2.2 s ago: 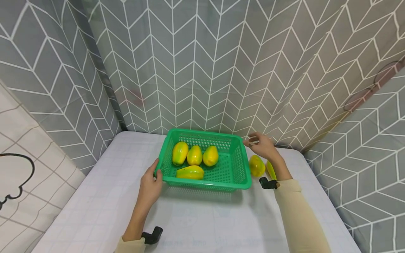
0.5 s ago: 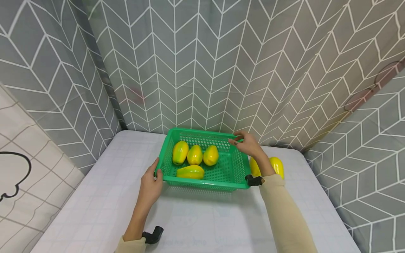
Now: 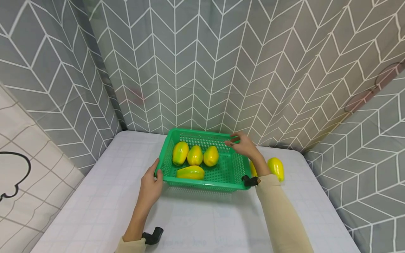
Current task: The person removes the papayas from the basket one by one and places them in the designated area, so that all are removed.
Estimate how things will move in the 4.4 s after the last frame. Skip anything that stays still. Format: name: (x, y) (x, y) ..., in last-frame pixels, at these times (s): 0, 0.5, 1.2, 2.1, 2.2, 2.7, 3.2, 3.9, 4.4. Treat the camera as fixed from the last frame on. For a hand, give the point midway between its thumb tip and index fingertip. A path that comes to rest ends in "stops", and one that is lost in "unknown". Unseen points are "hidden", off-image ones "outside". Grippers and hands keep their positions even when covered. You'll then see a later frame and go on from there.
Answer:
right hand: (226, 139) (222, 140) (217, 141) (213, 144) (212, 144) (209, 147) (207, 149) (208, 150) (212, 146)

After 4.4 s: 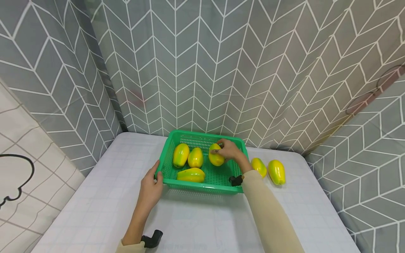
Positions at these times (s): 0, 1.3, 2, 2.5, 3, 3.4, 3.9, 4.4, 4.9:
yellow-green papaya: (216, 155) (230, 147) (241, 148) (252, 151) (261, 156) (265, 162) (268, 171) (268, 178) (268, 185)
right hand: (213, 148) (228, 140) (237, 140) (249, 143) (260, 148) (263, 154) (267, 163) (266, 171) (266, 178)

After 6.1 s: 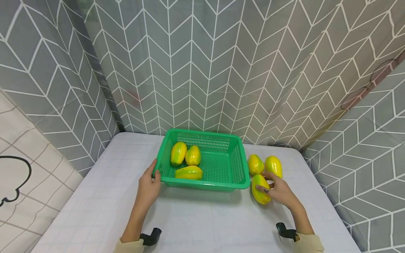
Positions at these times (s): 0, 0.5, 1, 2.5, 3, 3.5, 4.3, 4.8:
right hand: (258, 183) (258, 182) (262, 179) (240, 152) (232, 152) (225, 152) (214, 151) (206, 150)

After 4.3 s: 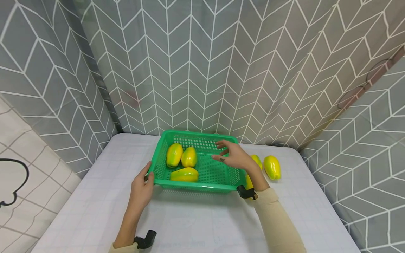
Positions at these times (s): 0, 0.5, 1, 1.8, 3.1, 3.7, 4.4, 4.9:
right hand: (212, 151) (205, 151) (197, 151) (184, 158) (179, 172) (176, 177) stops

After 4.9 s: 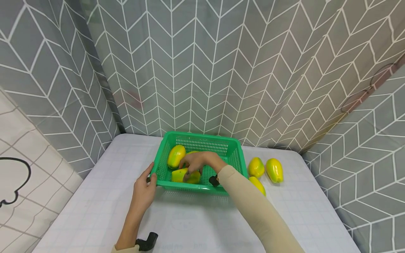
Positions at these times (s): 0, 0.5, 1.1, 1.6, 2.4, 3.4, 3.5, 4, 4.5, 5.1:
yellow-green papaya: (187, 176) (187, 174) (191, 168) (199, 163) (213, 156) (230, 155) (232, 155) (242, 157) (249, 158) (260, 162)
right hand: (178, 176) (181, 173) (186, 166) (194, 159) (210, 151) (229, 149) (232, 149) (240, 152) (249, 153) (262, 157)

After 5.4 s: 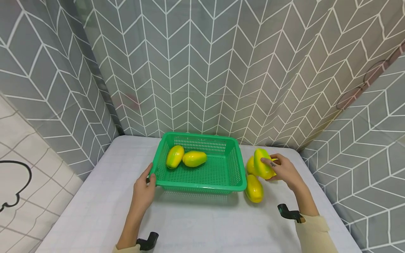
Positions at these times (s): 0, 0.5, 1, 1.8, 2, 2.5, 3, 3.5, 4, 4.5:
yellow-green papaya: (264, 164) (272, 171) (276, 177) (276, 186) (276, 187) (275, 190) stops
right hand: (265, 160) (273, 166) (278, 173) (278, 180) (278, 182) (277, 185) (276, 186) (275, 187) (276, 186) (278, 183)

